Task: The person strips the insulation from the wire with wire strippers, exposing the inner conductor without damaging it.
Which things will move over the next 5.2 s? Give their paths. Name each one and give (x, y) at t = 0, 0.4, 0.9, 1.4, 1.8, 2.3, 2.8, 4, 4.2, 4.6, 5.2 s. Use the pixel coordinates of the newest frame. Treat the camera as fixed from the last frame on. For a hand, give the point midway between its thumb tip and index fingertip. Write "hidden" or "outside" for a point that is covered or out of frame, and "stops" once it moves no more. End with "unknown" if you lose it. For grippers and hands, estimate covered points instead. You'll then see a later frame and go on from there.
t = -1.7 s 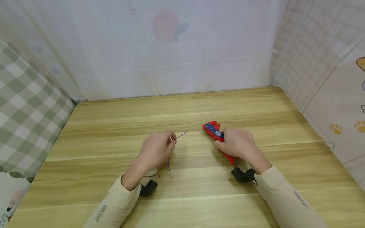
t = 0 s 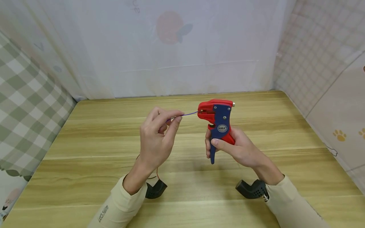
red and blue wire stripper: (222, 127) (220, 129) (221, 130) (221, 131) (222, 131) (223, 131) (220, 130) (217, 133) stops
blue wire: (170, 119) (172, 120) (175, 122) (176, 122) (176, 122) (176, 122) (175, 122) (175, 124) stops
left hand: (185, 116) (188, 118) (190, 120) (190, 120) (190, 120) (190, 121) (189, 120) (191, 122) stops
right hand: (213, 140) (212, 142) (213, 144) (213, 144) (213, 144) (213, 144) (212, 145) (208, 149) stops

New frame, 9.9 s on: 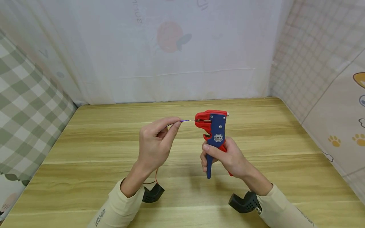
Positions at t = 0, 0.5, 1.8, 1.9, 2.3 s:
red and blue wire stripper: (218, 137) (219, 137) (221, 133) (221, 133) (241, 122)
blue wire: (168, 127) (168, 127) (168, 127) (168, 127) (146, 118)
left hand: (185, 123) (185, 124) (185, 124) (185, 125) (161, 114)
right hand: (207, 151) (209, 150) (211, 147) (211, 147) (230, 136)

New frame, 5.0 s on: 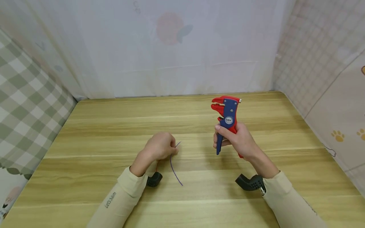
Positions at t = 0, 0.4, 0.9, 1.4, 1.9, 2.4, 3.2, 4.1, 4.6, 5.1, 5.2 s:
red and blue wire stripper: (229, 120) (227, 121) (227, 121) (228, 120) (226, 121) (224, 122) (221, 127) (217, 134) (216, 135) stops
red wire: hidden hidden hidden (157, 165) (157, 163) (167, 151) (162, 128) (169, 124) (172, 127) stops
left hand: (178, 153) (176, 155) (175, 155) (164, 152) (163, 154) (165, 152) (178, 125) (182, 122) (186, 124) stops
right hand: (220, 129) (218, 130) (219, 130) (219, 130) (218, 131) (216, 132) (212, 139) (207, 148) stops

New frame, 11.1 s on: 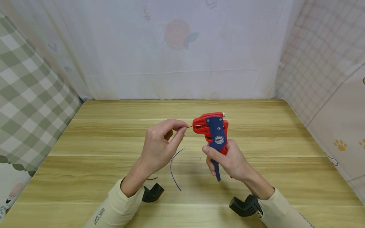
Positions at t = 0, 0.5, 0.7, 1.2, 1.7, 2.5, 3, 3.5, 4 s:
right hand: (210, 153) (207, 153) (207, 153) (207, 155) (204, 155) stops

